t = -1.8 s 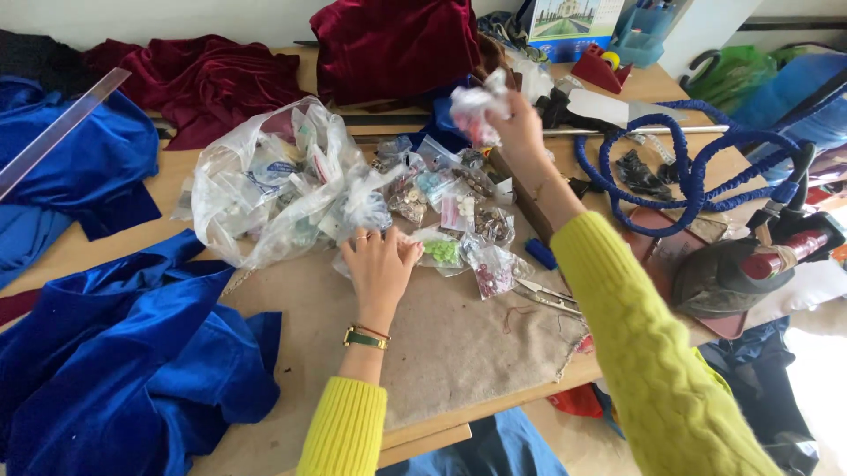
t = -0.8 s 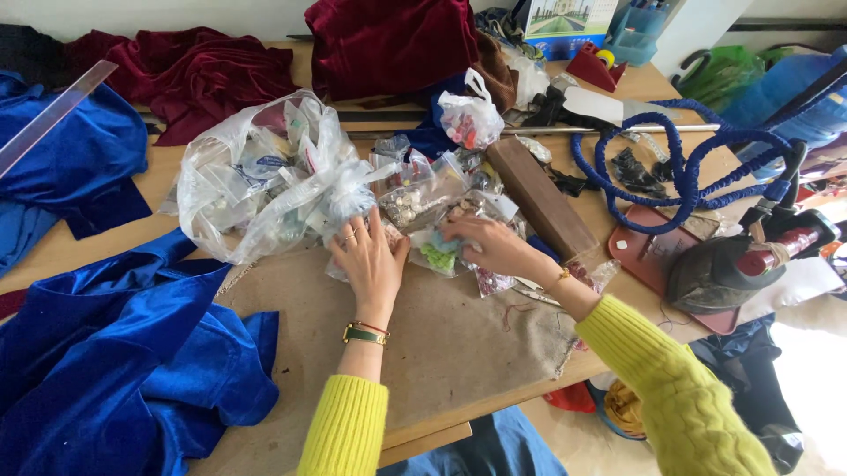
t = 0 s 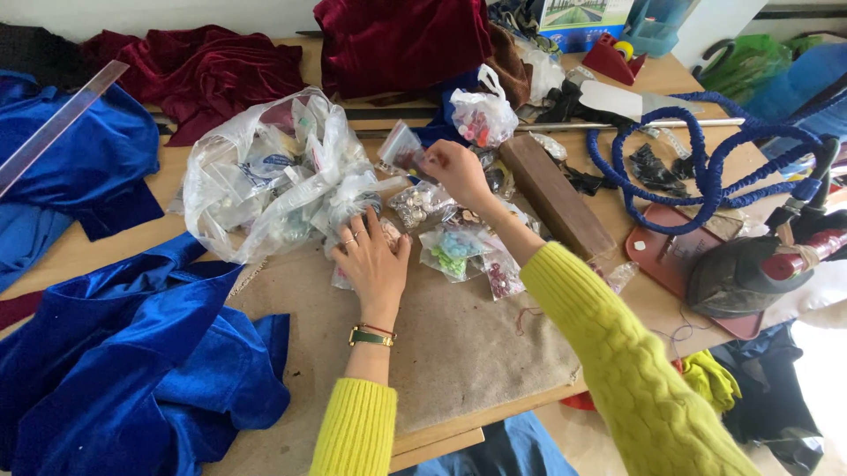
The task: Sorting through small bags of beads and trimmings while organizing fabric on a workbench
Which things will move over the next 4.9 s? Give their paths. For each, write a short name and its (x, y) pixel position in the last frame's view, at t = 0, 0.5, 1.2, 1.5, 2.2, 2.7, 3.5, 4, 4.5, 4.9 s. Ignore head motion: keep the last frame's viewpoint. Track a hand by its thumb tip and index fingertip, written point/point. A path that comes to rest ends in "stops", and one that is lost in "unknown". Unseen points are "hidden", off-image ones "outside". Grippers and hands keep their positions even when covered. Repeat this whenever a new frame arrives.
zip bag of multicolored buttons: (406, 151) (407, 186) (338, 196) (342, 194) (381, 198) (403, 194) stops
small bag of dark buttons: hidden hidden hidden hidden (465, 179) (481, 170) (408, 223) hidden hidden hidden
zip bag of light blue buttons: (457, 243) (457, 243) (457, 243) (457, 243) (457, 243) (457, 243) (457, 243) (463, 246) (441, 210) (453, 219)
clear bag of maroon buttons: (503, 276) (503, 276) (503, 276) (503, 276) (503, 276) (503, 276) (519, 280) (512, 234) (520, 239) (520, 239)
clear bag of metallic beads: (420, 204) (411, 202) (400, 201) hidden hidden hidden hidden hidden hidden hidden
left hand: (406, 240)/(370, 211) (409, 215)/(393, 199) (338, 218)/(330, 214) (347, 216)/(336, 214) (383, 214)/(363, 204) (404, 220)/(392, 208) (427, 231)/(394, 197) (458, 262)/(449, 255) (415, 224)/(423, 225) (421, 227)/(428, 223)
right hand: (424, 167)/(426, 160) (425, 216)/(419, 199) (416, 215)/(418, 202) (400, 227)/(400, 207) (488, 167)/(485, 162) (495, 185)/(493, 181) (508, 280)/(501, 251) (513, 243)/(508, 209) (479, 320)/(476, 286) (471, 262)/(484, 220)

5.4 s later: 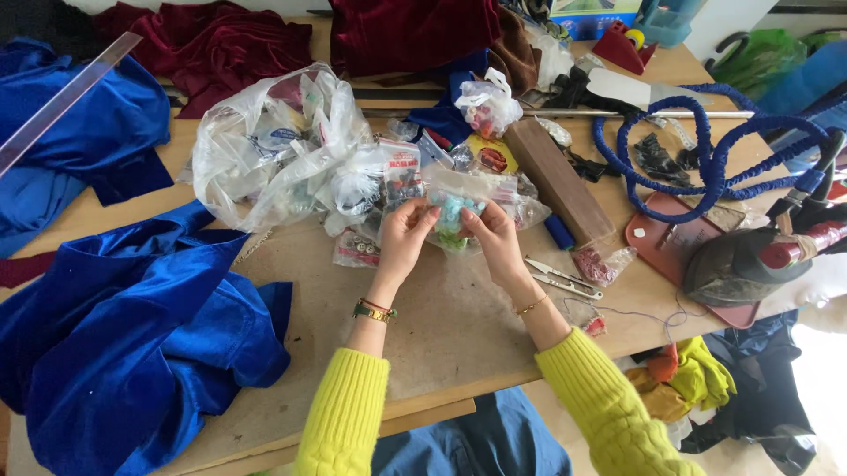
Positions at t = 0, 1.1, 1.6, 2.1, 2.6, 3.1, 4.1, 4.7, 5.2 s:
large clear plastic bag of packets: (281, 148) (297, 150) (300, 162) (297, 154) (313, 165) (315, 170) (324, 168) stops
zip bag of light blue buttons: (454, 201) (458, 205) (460, 209) (477, 211) stops
left hand: (442, 211)/(440, 208) (366, 213)/(365, 207) (321, 216)/(289, 199) (319, 214)/(299, 197) (289, 204)/(285, 213) (320, 202)/(316, 192) (201, 191)/(208, 193) (335, 147)/(297, 116) (258, 128)/(256, 135)
right hand: (461, 210)/(462, 211) (469, 221)/(486, 187) (460, 229)/(475, 193) (329, 245)/(317, 226) (377, 219)/(390, 214) (391, 243)/(392, 221) stops

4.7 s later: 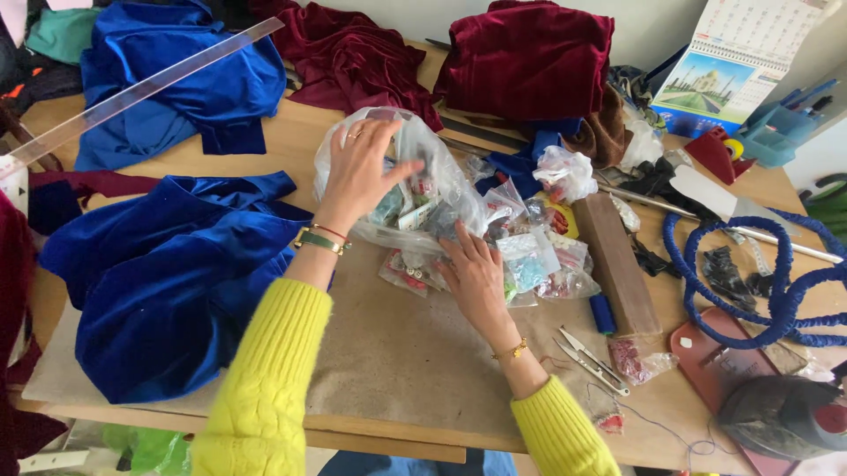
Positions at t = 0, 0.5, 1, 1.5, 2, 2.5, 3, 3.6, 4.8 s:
blue velvet garment: (172, 280) (172, 280) (172, 280) (172, 280) (172, 280) (172, 280) (172, 280) (172, 280) (251, 286)
zip bag with blue and white label: hidden (376, 142) (438, 294) (440, 292) (473, 322) (484, 334) (478, 346) (468, 344) (457, 346)
handful of teal buttons: hidden hidden hidden (476, 302) (508, 332) (518, 342) (510, 352) (501, 347) (485, 353)
left hand: (421, 165)/(397, 129) (365, 129)/(360, 135) (435, 269)/(421, 276) (409, 269)/(402, 277) (429, 308)/(432, 311) (449, 323)/(445, 332) (450, 338)/(439, 340) (372, 367)/(351, 352) (338, 309)/(315, 338)
right hand: (436, 266)/(442, 242) (436, 268)/(441, 245) (445, 299)/(445, 272) (473, 314)/(480, 281) (513, 331)/(523, 312) (527, 341)/(532, 324) (516, 350)/(520, 329) (512, 358)/(527, 325) (483, 375)/(491, 335)

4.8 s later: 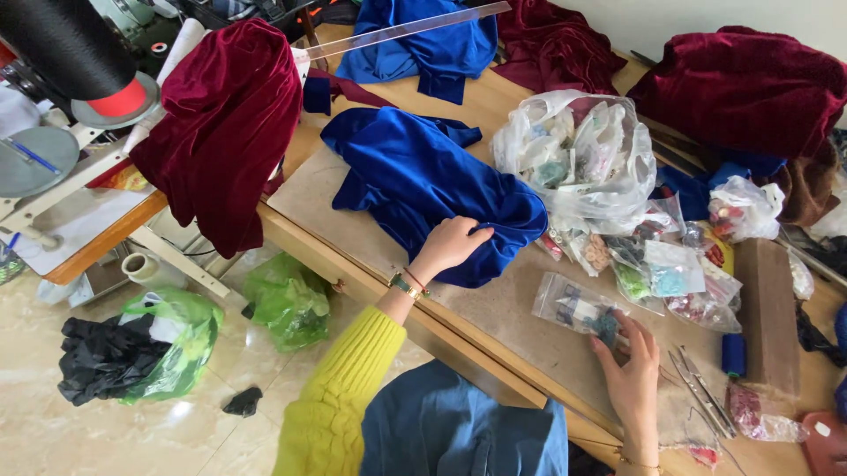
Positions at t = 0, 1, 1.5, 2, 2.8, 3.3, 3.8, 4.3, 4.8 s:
zip bag with blue and white label: (580, 308) (560, 307) (567, 311) (572, 314) (577, 314) (576, 316) (580, 317) (596, 301) (604, 306)
handful of teal buttons: (606, 325) (607, 322) (618, 324) (612, 332) (613, 328) (613, 330) (611, 329) (609, 302) (594, 301)
left hand: (492, 230)/(464, 245) (489, 281)/(500, 234) (561, 312)/(565, 281) (561, 297)/(550, 303) (575, 300)/(563, 297) (578, 298)/(570, 301) (562, 303)/(554, 305) (566, 298)/(554, 302) (584, 307)/(582, 293)
right hand: (596, 342)/(618, 312) (594, 339)/(612, 321) (603, 337)/(620, 336) (628, 341)/(642, 336) (640, 345)/(647, 340) (644, 345)/(648, 339) (647, 345)/(651, 335) (670, 311)/(676, 297) (688, 310)/(687, 295)

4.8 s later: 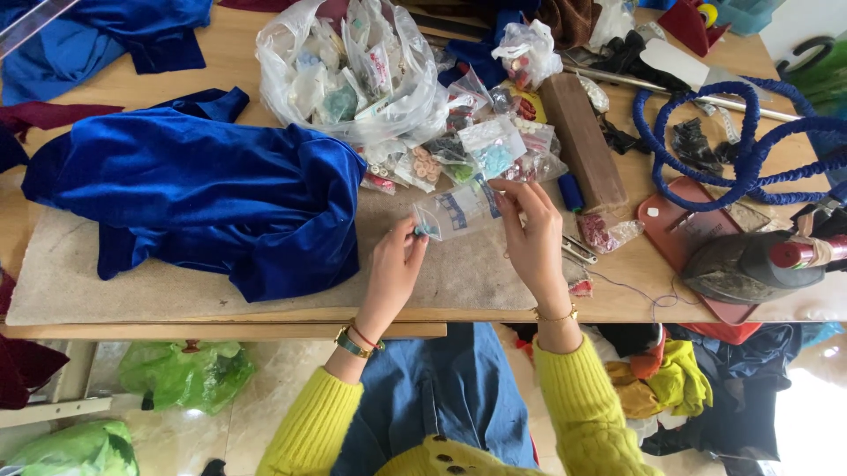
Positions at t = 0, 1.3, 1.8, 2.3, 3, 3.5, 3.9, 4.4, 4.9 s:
zip bag with blue and white label: (457, 212) (498, 197) (498, 197) (498, 197) (498, 197) (498, 197) (503, 203) (469, 160) (362, 205)
handful of teal buttons: (426, 229) hidden (410, 236) hidden hidden (472, 243) hidden hidden hidden
left hand: (426, 236)/(419, 221) (303, 252)/(306, 257) (297, 257)/(302, 264) (296, 261)/(301, 267) (36, 211)/(4, 203) (437, 210)/(433, 196) (477, 207)/(472, 207) (448, 172)/(449, 162) (355, 200)/(363, 191)
right hand: (501, 195)/(494, 182) (368, 252)/(368, 244) (331, 251)/(330, 241) (366, 244)/(372, 242) (441, 259)/(420, 241) (446, 270)/(453, 244) (443, 257)/(451, 242) (457, 251)/(458, 250) (454, 246)/(464, 251)

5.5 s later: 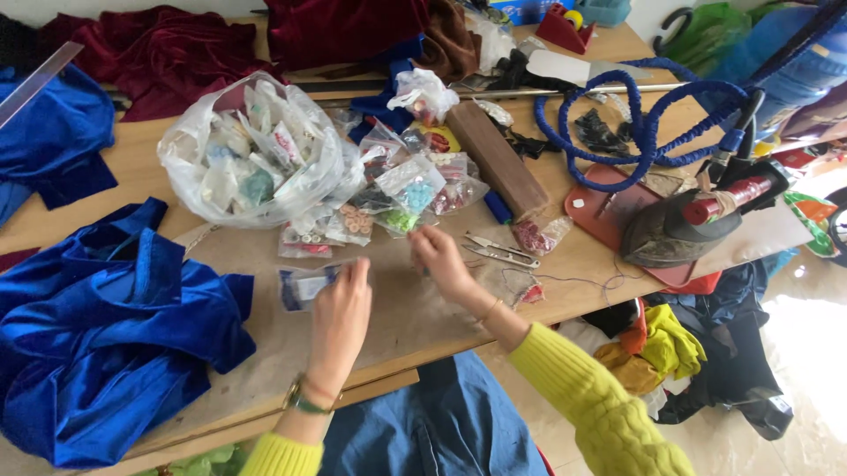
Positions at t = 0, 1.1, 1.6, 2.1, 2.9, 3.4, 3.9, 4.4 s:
zip bag with blue and white label: (310, 287) (324, 273) (324, 275) (342, 272) (354, 270) (353, 270) (370, 276) (396, 303)
handful of teal buttons: hidden (391, 246) (384, 252) (369, 264) (377, 272) (376, 270) (364, 287) (392, 316)
left hand: (364, 287)/(361, 272) (369, 253)/(368, 257) (363, 255)/(365, 262) (362, 260)/(360, 263) (368, 256)/(368, 258) (368, 258)/(369, 260) (376, 268)/(377, 267) (387, 288)/(383, 286)
right hand: (412, 236)/(414, 248) (381, 233)/(371, 237) (385, 231)/(372, 244) (372, 223)/(365, 238) (406, 280)/(409, 267) (390, 259)/(394, 251) (384, 266)/(376, 259) (407, 273)/(407, 273)

